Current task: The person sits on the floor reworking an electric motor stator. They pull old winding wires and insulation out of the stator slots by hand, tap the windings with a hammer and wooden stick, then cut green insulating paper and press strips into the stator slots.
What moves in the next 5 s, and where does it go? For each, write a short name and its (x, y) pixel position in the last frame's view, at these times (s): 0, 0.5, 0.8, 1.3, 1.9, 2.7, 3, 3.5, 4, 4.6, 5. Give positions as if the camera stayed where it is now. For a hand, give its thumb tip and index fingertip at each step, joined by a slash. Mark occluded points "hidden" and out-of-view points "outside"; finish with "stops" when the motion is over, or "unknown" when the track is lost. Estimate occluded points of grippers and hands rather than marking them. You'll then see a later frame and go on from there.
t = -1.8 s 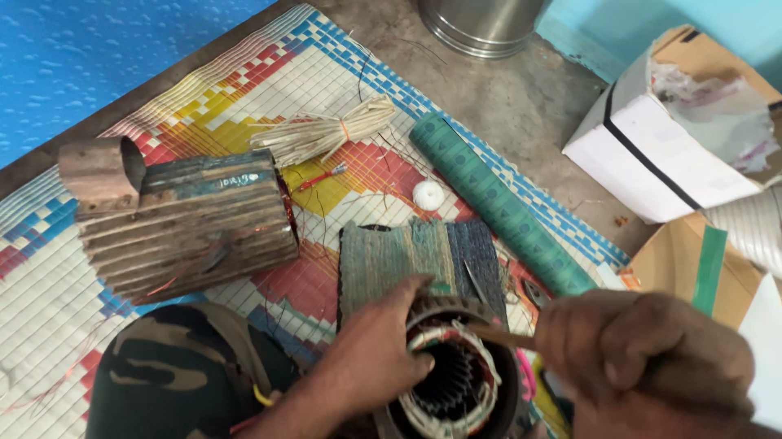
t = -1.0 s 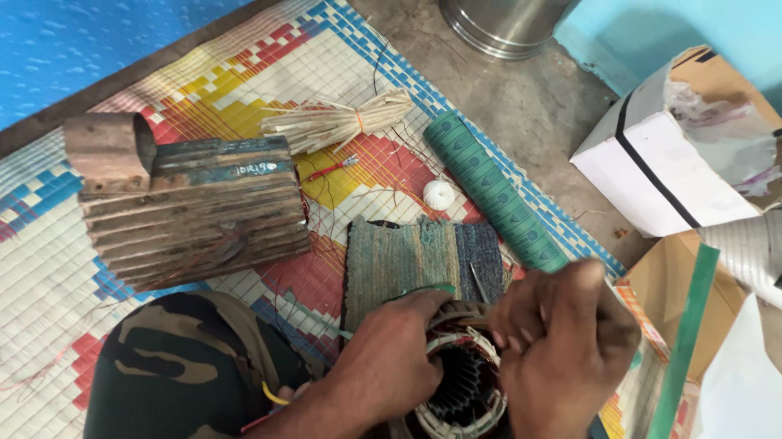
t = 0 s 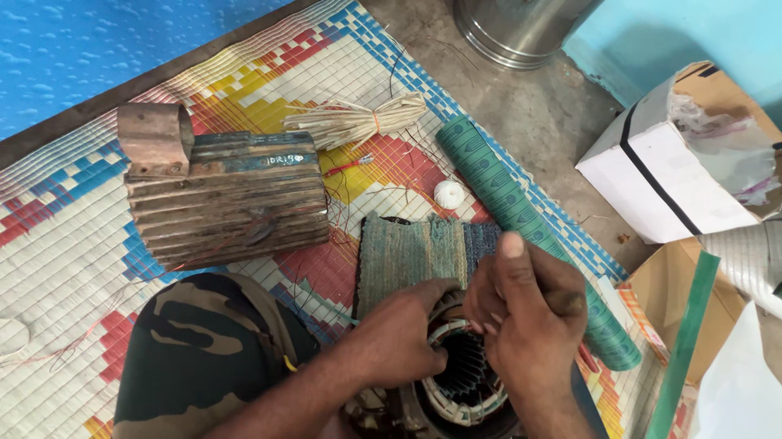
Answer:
finned motor stator with tied windings: (462, 370) (465, 373) (464, 375) (464, 368) (468, 368) (470, 347) (466, 347) (468, 346) (464, 345) (466, 349) (451, 376)
wooden stick: (519, 305) (523, 316) (507, 271) (537, 307) (557, 317) (553, 318) (537, 341) (529, 301) (543, 359) (548, 332) (514, 318)
left hand: (439, 359)/(451, 282) (445, 359)/(456, 287) (443, 357)/(456, 301) (444, 357)/(454, 290) (441, 355)/(452, 284) (445, 357)/(454, 282) (441, 362)/(449, 288) (438, 355)/(454, 283) (432, 362)/(447, 287) (447, 333)/(453, 280) (445, 288)/(466, 290)
right hand: (524, 252)/(510, 306) (537, 262)/(519, 310) (457, 219)/(469, 276) (551, 259)/(532, 310) (625, 254)/(582, 306) (646, 260)/(607, 319) (665, 325)/(601, 355) (573, 243)/(563, 297) (676, 367)/(621, 388) (686, 311)/(626, 355) (512, 297)/(486, 328)

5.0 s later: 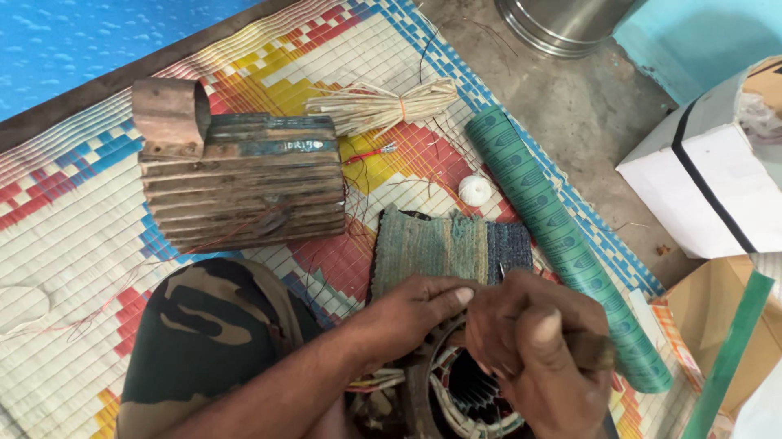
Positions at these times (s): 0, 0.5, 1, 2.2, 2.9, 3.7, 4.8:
finned motor stator with tied windings: (467, 388) (475, 386) (477, 391) (477, 384) (472, 374) (465, 369) (476, 371)
wooden stick: (550, 348) (508, 278) (547, 360) outside outside outside outside
left hand: (467, 295)/(489, 298) (473, 298)/(486, 307) (475, 292)/(494, 299) (473, 358)/(487, 296) (461, 346)/(457, 302) (461, 336)/(459, 301) (458, 328)/(461, 299)
right hand: (553, 328)/(513, 350) (446, 248)/(472, 308) (512, 348)/(491, 370) outside outside outside outside

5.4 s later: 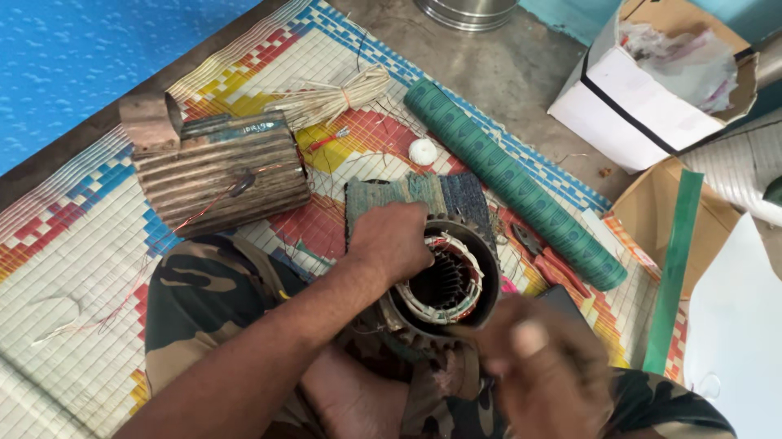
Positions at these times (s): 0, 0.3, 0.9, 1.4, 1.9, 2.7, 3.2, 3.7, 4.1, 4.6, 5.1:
finned motor stator with tied windings: (437, 280) (435, 282) (436, 283) (417, 281) (436, 283) stops
wooden stick: (507, 341) (536, 316) (553, 252) (452, 262) (584, 233) (533, 300) stops
small steel-handled hammer: (508, 367) (508, 367) (508, 367) (508, 367) (508, 367) (516, 357) (555, 236) (532, 265) (519, 310) (529, 282) (566, 329)
left hand: (420, 252)/(419, 229) (424, 256)/(417, 229) (428, 278)/(423, 218) (424, 269)/(412, 225) (420, 270)/(412, 232) (351, 305)/(337, 297) (345, 309)/(341, 307) (359, 291)/(354, 267) (424, 260)/(450, 238) (429, 253)/(449, 235) (404, 260)/(438, 234)
right hand: (522, 338)/(505, 352) (574, 293)/(553, 337) (597, 231)/(556, 266) (408, 263)/(441, 271) (610, 171)/(592, 206) (500, 320)/(502, 329) (548, 257)/(547, 265) (541, 289)/(548, 284) (531, 333)/(539, 332) (543, 318)/(536, 308) (551, 366)/(550, 350)

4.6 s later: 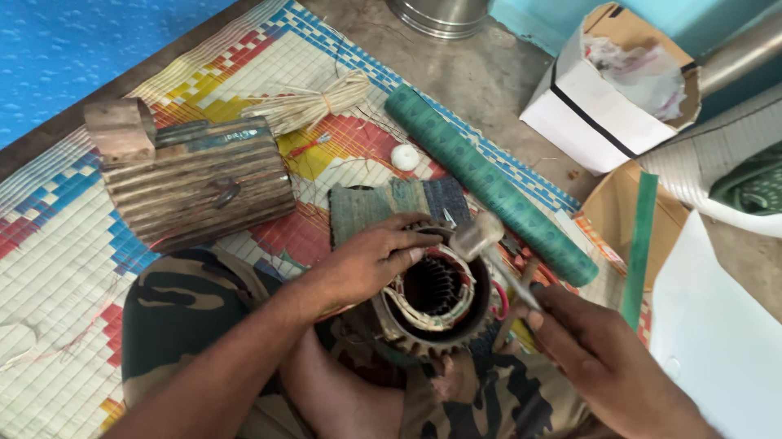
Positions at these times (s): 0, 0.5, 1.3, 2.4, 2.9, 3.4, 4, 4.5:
finned motor stator with tied windings: (430, 288) (431, 290) (426, 285) (427, 288) (435, 275) (427, 265) (435, 267) (433, 266)
small steel-handled hammer: (513, 283) (543, 319) (483, 331) (480, 295) (549, 293) (490, 273) (493, 288) (492, 273)
left hand: (420, 260)/(439, 242) (398, 268)/(430, 241) (389, 248)/(421, 211) (397, 345)/(371, 299) (374, 332)/(350, 269) (409, 252)/(421, 207) (411, 205)/(430, 201) (411, 205)/(430, 203)
right hand: (532, 318)/(523, 308) (536, 361)/(534, 347) (522, 363)/(521, 346) (502, 331)/(484, 337) (561, 317)/(532, 329) (527, 315)/(527, 303) (550, 319)/(525, 298) (577, 318)/(538, 271)

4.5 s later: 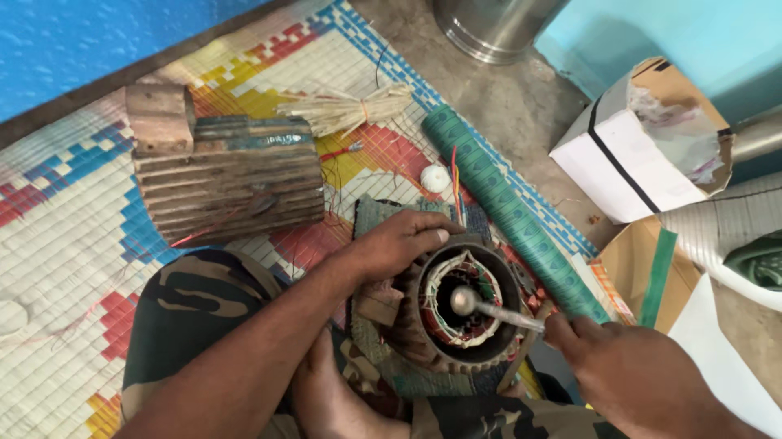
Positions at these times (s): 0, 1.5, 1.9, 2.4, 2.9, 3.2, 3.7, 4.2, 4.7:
finned motor stator with tied windings: (457, 305) (451, 303) (449, 302) (444, 296) (445, 296) (471, 302) (496, 329) (497, 324) (412, 234)
small steel-handled hammer: (511, 317) (553, 322) (544, 351) (521, 365) (502, 281) (556, 257) stops
left hand: (444, 240)/(461, 238) (440, 281)/(464, 228) (436, 278)/(461, 227) (385, 183)/(380, 168) (394, 233)/(398, 243) (412, 245)/(430, 256) (504, 312)/(475, 271) (463, 270)/(458, 288) (450, 230)/(398, 202)
right hand: (594, 379)/(559, 324) (556, 360)/(556, 359) (537, 386)/(539, 375) (496, 388)/(502, 371) (494, 271)/(498, 268) (446, 307)/(477, 286) (492, 349)/(519, 309) (522, 322)/(528, 305) (481, 272)/(433, 255)

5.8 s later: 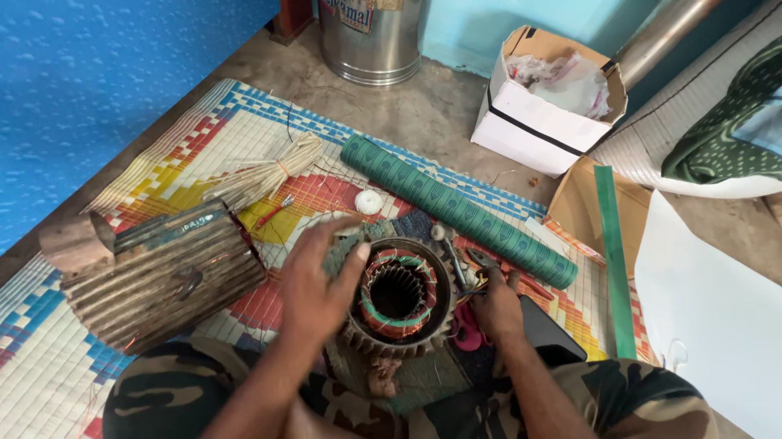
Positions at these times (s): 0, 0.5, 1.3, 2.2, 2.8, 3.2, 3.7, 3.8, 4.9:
finned motor stator with tied windings: (396, 300) (401, 327) (405, 369) (405, 362) (394, 311) (388, 301) stops
wooden stick: (510, 305) (510, 305) (510, 305) (510, 305) (510, 305) (510, 305) (510, 305) (510, 305) (449, 253)
small steel-handled hammer: (458, 271) (524, 251) (444, 426) (455, 411) (455, 337) (478, 331) (477, 324) (447, 339) hidden
left hand: (364, 247)/(354, 218) (384, 306)/(388, 256) (385, 330)/(393, 310) (383, 308)/(392, 289) (372, 263)/(379, 247) (368, 290)/(367, 241) (366, 290)/(366, 240) (365, 290)/(363, 239) (365, 300)/(363, 249)
right hand: (476, 295)/(483, 271) (567, 297)/(550, 301) outside outside/(494, 424) (477, 382)/(466, 381) (488, 356)/(493, 344) (475, 347)/(485, 346) (483, 328)/(493, 340) (504, 202)/(478, 240)

